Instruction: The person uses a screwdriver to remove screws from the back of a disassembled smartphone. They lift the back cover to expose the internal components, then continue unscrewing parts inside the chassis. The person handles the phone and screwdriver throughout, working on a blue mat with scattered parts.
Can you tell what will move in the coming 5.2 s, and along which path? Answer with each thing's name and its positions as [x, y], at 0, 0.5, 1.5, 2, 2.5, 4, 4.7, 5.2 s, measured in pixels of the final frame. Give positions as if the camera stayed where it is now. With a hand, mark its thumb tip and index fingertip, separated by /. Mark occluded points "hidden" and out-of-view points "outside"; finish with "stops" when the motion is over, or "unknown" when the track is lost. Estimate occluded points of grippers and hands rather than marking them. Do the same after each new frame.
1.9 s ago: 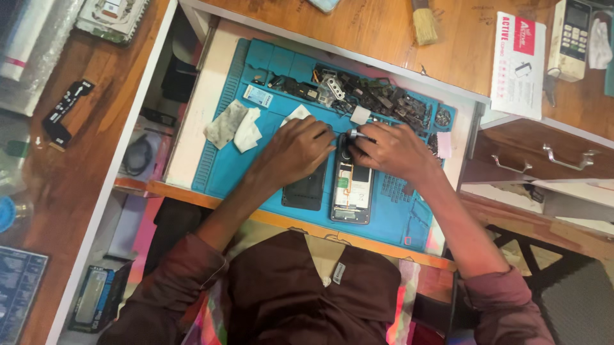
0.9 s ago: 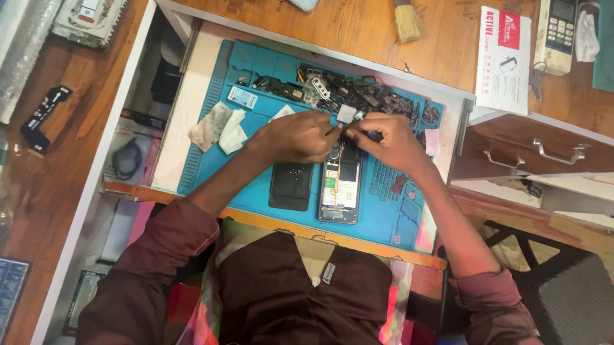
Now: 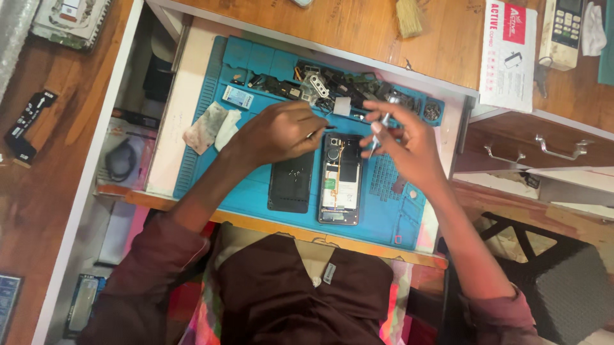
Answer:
silver precision screwdriver: [380, 129] [375, 142] [338, 141] [343, 133] [377, 136] stops
left hand: [319, 135]/[320, 126] [295, 140]/[288, 143] [302, 149]/[301, 136] [321, 161]/[325, 142] [329, 161]/[333, 146] [318, 149]/[319, 145] [316, 150]/[318, 147] [327, 158]/[329, 146]
right hand: [374, 128]/[367, 104] [360, 144]/[354, 129] [330, 160]/[341, 149] [340, 155]/[343, 145] [367, 142]/[360, 134] stops

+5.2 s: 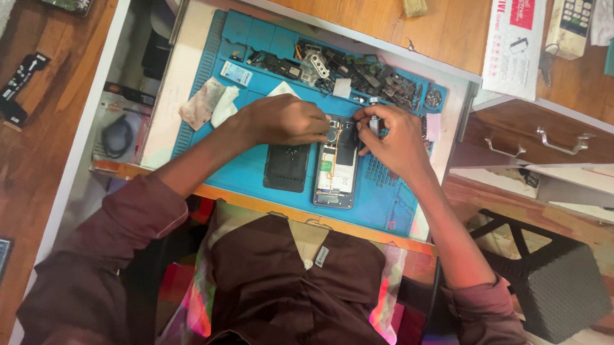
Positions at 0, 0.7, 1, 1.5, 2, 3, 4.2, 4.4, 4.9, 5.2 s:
left hand: [321, 142]/[323, 130] [333, 127]/[334, 123] [323, 123]/[330, 123] [332, 127]/[333, 122] [329, 131]/[334, 121] [328, 147]/[334, 131] [318, 150]/[319, 143] [319, 153]/[318, 143] [325, 164]/[323, 142] [321, 156]/[320, 140]
right hand: [360, 127]/[358, 117] [358, 127]/[356, 117] [360, 126]/[354, 117] [357, 127]/[355, 119] [370, 116]/[365, 94] [357, 129]/[357, 115] stops

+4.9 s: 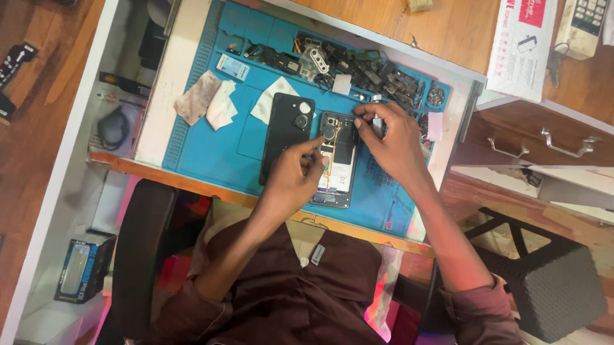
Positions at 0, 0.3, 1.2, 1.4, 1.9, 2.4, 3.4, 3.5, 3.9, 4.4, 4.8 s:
silver precision screwdriver: [377, 122] [377, 122] [377, 123] [377, 123] [376, 121] [372, 124] [372, 106] [375, 107] [378, 118] [382, 134] [373, 124]
opened smartphone with exposed internals: [336, 160] [336, 160] [336, 160] [336, 160] [336, 160] [335, 161] [344, 167] [346, 168] stops
left hand: [326, 162]/[325, 139] [323, 154]/[321, 137] [321, 149]/[319, 138] [324, 152]/[322, 139] [331, 170]/[326, 140] [324, 159]/[316, 122] [338, 173]/[333, 130] [344, 172]/[339, 131] [345, 178]/[341, 132] [342, 182]/[341, 137] [340, 180]/[340, 137]
right hand: [359, 124]/[359, 112] [359, 124]/[359, 113] [358, 124]/[358, 113] [358, 125]/[358, 112] [359, 124]/[360, 112] [352, 131]/[357, 114] [358, 136]/[358, 113] [358, 140]/[362, 110] [354, 155]/[364, 116] [350, 158]/[361, 121] [347, 159]/[357, 121]

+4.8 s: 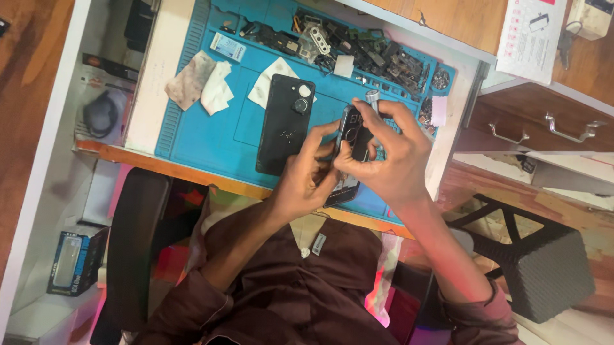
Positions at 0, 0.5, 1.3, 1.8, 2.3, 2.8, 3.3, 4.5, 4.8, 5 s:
silver precision screwdriver: [373, 107] [374, 106] [449, 106] [466, 118] [483, 131] [444, 109] [423, 104] [392, 157] [399, 165] [397, 165]
opened smartphone with exposed internals: [349, 153] [348, 152] [379, 170] [394, 186] [406, 186] [397, 192] [392, 195] [347, 128] stops
left hand: [338, 167]/[338, 121] [341, 165]/[338, 120] [354, 185]/[349, 120] [359, 205]/[361, 136] [365, 218]/[369, 176] [375, 225]/[369, 146] [374, 217]/[362, 135] [333, 128]/[330, 96] [335, 133]/[334, 98] [337, 135]/[334, 94]
right hand: [346, 145]/[356, 104] [354, 135]/[355, 98] [402, 145]/[430, 90] [428, 169]/[431, 141] [442, 190]/[441, 150] [440, 161]/[425, 138] [430, 144]/[409, 132] [395, 168]/[408, 121] [393, 165]/[434, 133] [388, 166]/[427, 134]

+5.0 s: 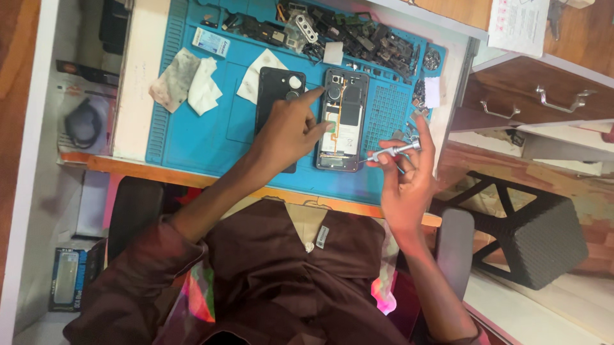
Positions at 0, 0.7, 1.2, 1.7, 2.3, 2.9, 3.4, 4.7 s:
silver precision screwdriver: [391, 151] [377, 166] [378, 165] [375, 161] [379, 157] [388, 153] [387, 155] [378, 157]
left hand: [330, 125]/[324, 83] [337, 135]/[322, 90] [322, 110]/[319, 84] [354, 172]/[352, 155] [350, 168]/[351, 151] [352, 172]/[352, 154] [352, 172]/[352, 156] [352, 170]/[355, 151]
right hand: [383, 153]/[420, 118] [361, 171]/[378, 148] [382, 167]/[395, 141] [408, 176]/[400, 135] [390, 165]/[397, 135] [393, 160]/[415, 125] [393, 160]/[412, 125] [386, 165]/[397, 134]

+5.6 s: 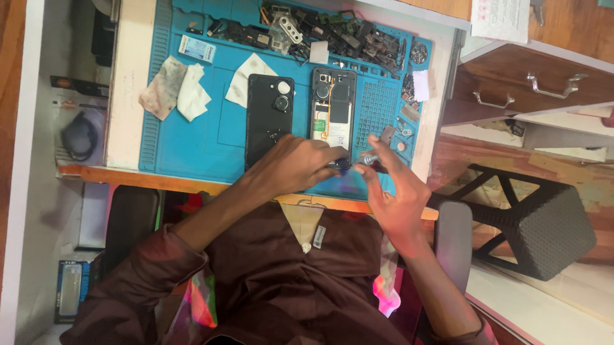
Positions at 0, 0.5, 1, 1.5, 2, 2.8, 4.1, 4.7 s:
silver precision screwdriver: [366, 160] [362, 165] [371, 155] [372, 151] [354, 158] [354, 161] [370, 154] [369, 150]
left hand: [337, 176]/[342, 155] [339, 176]/[345, 154] [340, 174]/[341, 159] [306, 149]/[307, 141] [275, 144]/[252, 141] [292, 97]/[285, 98] [307, 164]/[303, 142] [325, 167]/[323, 157]
right hand: [367, 166]/[375, 140] [395, 175]/[373, 146] [375, 164]/[383, 129] [373, 157]/[395, 120] [344, 167]/[358, 143] [383, 168]/[366, 138] [367, 160]/[404, 122] [366, 157]/[401, 122]

